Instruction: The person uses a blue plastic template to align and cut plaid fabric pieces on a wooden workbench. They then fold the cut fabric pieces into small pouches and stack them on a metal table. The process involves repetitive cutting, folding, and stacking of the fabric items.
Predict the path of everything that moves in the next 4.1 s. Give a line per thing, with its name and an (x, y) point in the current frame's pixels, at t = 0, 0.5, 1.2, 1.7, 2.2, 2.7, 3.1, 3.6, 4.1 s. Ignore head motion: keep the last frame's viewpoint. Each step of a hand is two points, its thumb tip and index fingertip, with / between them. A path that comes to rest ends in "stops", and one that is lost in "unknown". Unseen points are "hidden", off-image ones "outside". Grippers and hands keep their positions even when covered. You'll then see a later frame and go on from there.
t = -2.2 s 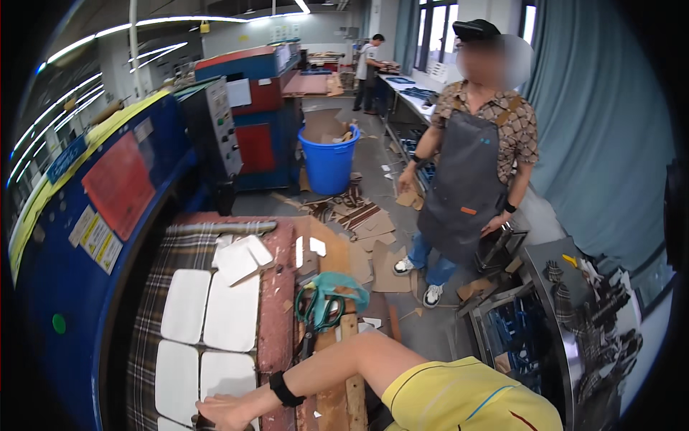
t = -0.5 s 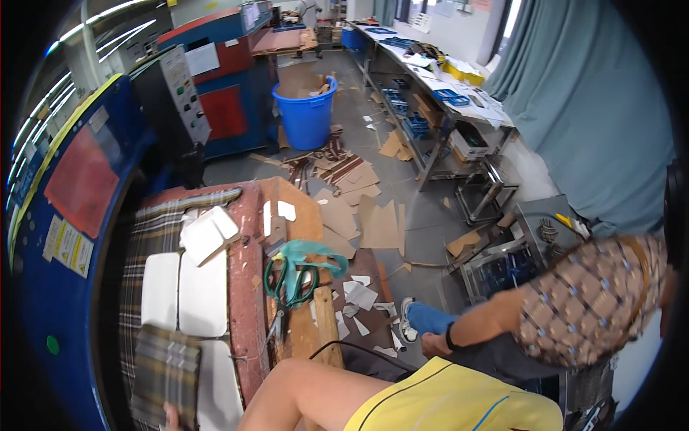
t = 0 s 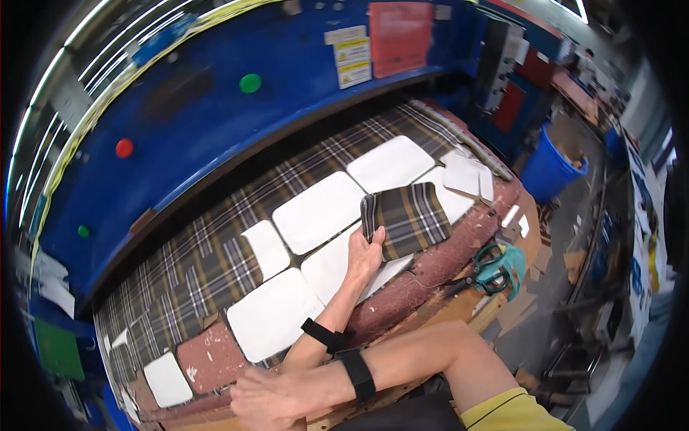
stack of rectangular plaid fabric pieces: (406, 220) (390, 213) (372, 197) (362, 196) (371, 229) (207, 256) (257, 251) (252, 257) (233, 270)
rectangular plaid fabric piece: (226, 275) (226, 275) (226, 275) (226, 275) (226, 275) (226, 275) (204, 297) (206, 300) (196, 307)
left hand: (383, 228)/(383, 230) (368, 225)/(367, 222) (350, 207)/(349, 212) (340, 209)/(337, 212) (349, 240)/(346, 239) (176, 285)/(184, 274) (163, 321)/(160, 315) (166, 327)/(160, 311) (165, 323)/(153, 311)
right hand: (256, 429)/(253, 415) outside/(273, 430) (288, 338)/(285, 324) (295, 348)/(289, 337) (395, 231)/(390, 200) (252, 235)/(247, 227) (277, 238)/(292, 229) (271, 238)/(285, 239) (246, 252)/(256, 251)

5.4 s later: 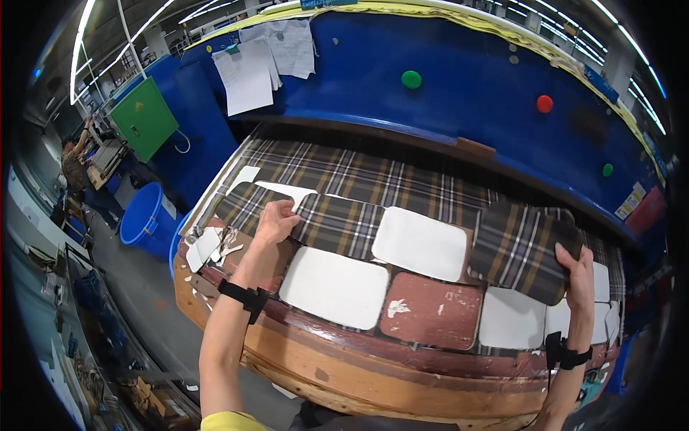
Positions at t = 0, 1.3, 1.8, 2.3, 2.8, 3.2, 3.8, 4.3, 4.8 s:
stack of rectangular plaid fabric pieces: (521, 251) (354, 263) (358, 270) (337, 254) (338, 209) (335, 210) (337, 210) (335, 211) (342, 217)
rectangular plaid fabric piece: (245, 205) (271, 216) (281, 186) hidden hidden hidden hidden hidden hidden
left hand: (299, 218)/(289, 204) (241, 202)/(236, 190) (250, 171)/(251, 130) (307, 238)/(301, 200) (313, 215)/(312, 181) (311, 217)/(312, 176) (304, 181)/(313, 176) (309, 199)/(311, 179) (316, 222)/(327, 195)
right hand: (557, 249)/(554, 240) (382, 258)/(390, 264) (407, 253)/(391, 260) (362, 265)/(367, 248) (364, 219)/(375, 203) (358, 216)/(368, 210) (360, 210)/(367, 213) (364, 213)/(372, 210) (362, 230)/(368, 220)

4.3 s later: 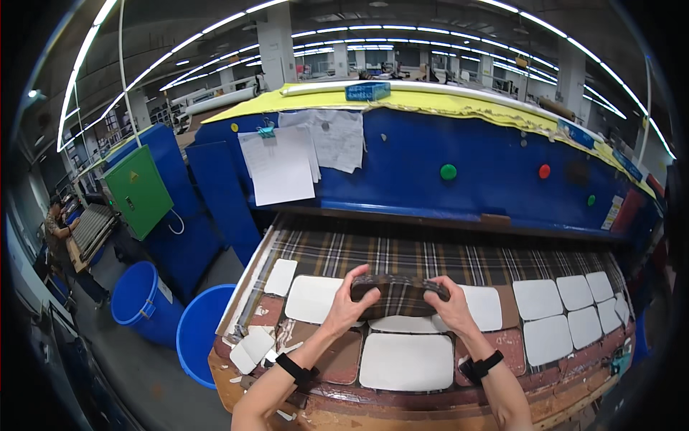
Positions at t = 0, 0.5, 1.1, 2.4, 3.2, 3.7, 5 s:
stack of rectangular plaid fabric pieces: (398, 295) (400, 299) (397, 300) outside hidden hidden hidden
left hand: (378, 289)/(368, 269) (377, 308)/(382, 282) (378, 313)/(376, 297) outside outside unknown
right hand: (425, 292)/(428, 288) (421, 307)/(423, 298) (418, 312)/(420, 300) outside unknown

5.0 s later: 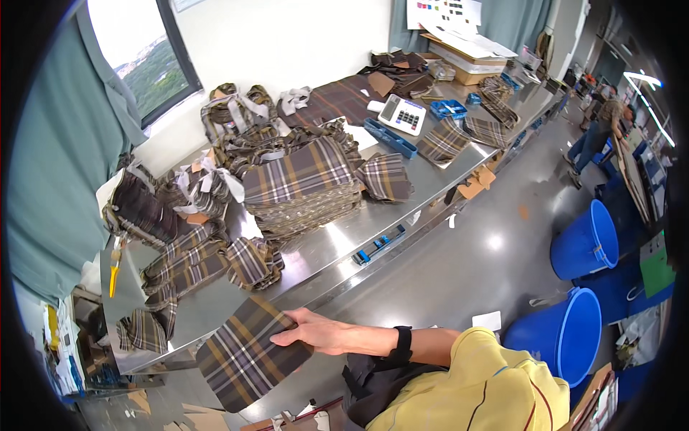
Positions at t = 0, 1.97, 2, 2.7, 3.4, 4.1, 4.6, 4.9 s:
stack of rectangular plaid fabric pieces: (253, 352) (157, 272) (157, 270) (163, 297) (192, 365) (206, 389) (199, 377) (194, 376)
small pile of rounded plaid pieces: (127, 332) (118, 334) (119, 334) hidden hidden (91, 305) stops
stack of square plaid fabric pieces: (149, 330) (149, 330) (149, 330) hidden hidden (127, 333) (114, 321) (115, 318)
left hand: outside (145, 354)/(126, 340) (144, 350)/(126, 335) (131, 301)/(122, 284) (152, 309)/(155, 292) (151, 328)/(154, 308) (137, 318)/(137, 302) (138, 314)/(136, 297)
right hand: (270, 337)/(262, 326) (167, 278)/(170, 273) (166, 277)/(170, 272) (170, 315)/(183, 308) (195, 390)/(216, 386) (209, 423)/(210, 416) (202, 409)/(204, 402) (195, 405)/(208, 401)

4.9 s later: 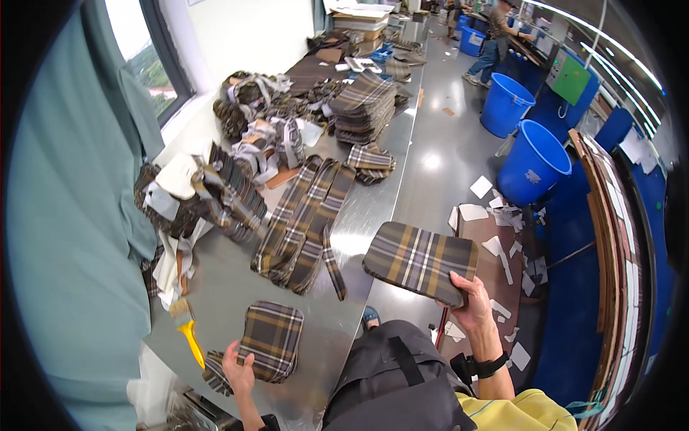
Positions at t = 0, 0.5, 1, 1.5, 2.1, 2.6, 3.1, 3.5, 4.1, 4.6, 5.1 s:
stack of rectangular plaid fabric pieces: (421, 263) (423, 263) (419, 262) (451, 258) (502, 246) (486, 192) (492, 142) (505, 120) (491, 102) (477, 91) (466, 82)
stack of square plaid fabric pieces: (270, 340) (260, 343) (278, 321) (278, 321) hidden hidden hidden hidden hidden hidden hidden
left hand: (253, 360)/(235, 343) (258, 353)/(232, 338) (293, 345)/(269, 328) (266, 321)/(237, 311) (469, 228)/(474, 235) (469, 178)/(462, 179) (478, 123)/(473, 129) (469, 99)/(462, 100) (420, 67)/(413, 61) (415, 71)/(413, 61) (417, 65)/(413, 60)
right hand: (454, 273)/(450, 269) (456, 275)/(449, 270) (448, 275)/(442, 270) (478, 273)/(472, 268) (527, 253)/(520, 250) (509, 193)/(498, 201) (506, 144)/(502, 153) (516, 125)/(513, 131) (503, 104)/(502, 106) (488, 92)/(487, 96) (475, 82)/(473, 85)

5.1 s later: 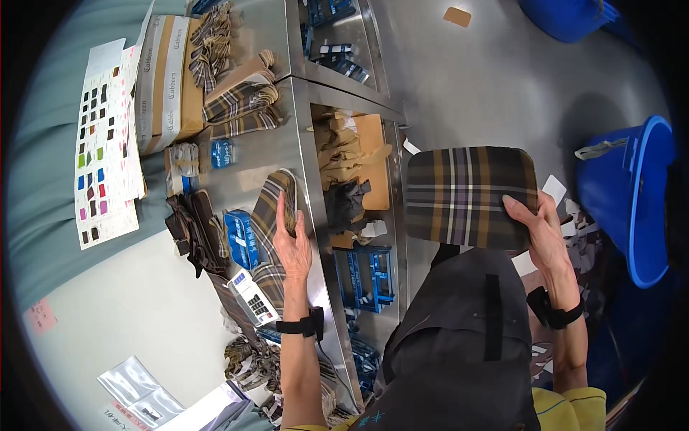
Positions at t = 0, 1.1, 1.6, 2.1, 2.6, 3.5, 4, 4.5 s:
stack of rectangular plaid fabric pieces: (472, 198) (457, 184) (533, 204) (526, 206) (518, 197) (536, 155) (531, 174) (577, 257)
left hand: (300, 213)/(280, 192) (341, 218)/(300, 191) (469, 322)/(444, 212) (472, 337)/(440, 219) (488, 318)/(435, 211) (467, 294)/(414, 196) (281, 227)/(268, 227) (315, 205)/(287, 189)
right hand: (507, 200)/(501, 189) (517, 199)/(500, 194) (569, 204)/(545, 188) (565, 206)/(549, 196) (559, 200)/(543, 188) (568, 192)/(552, 176) (566, 206)/(561, 193) (580, 302)/(582, 286)

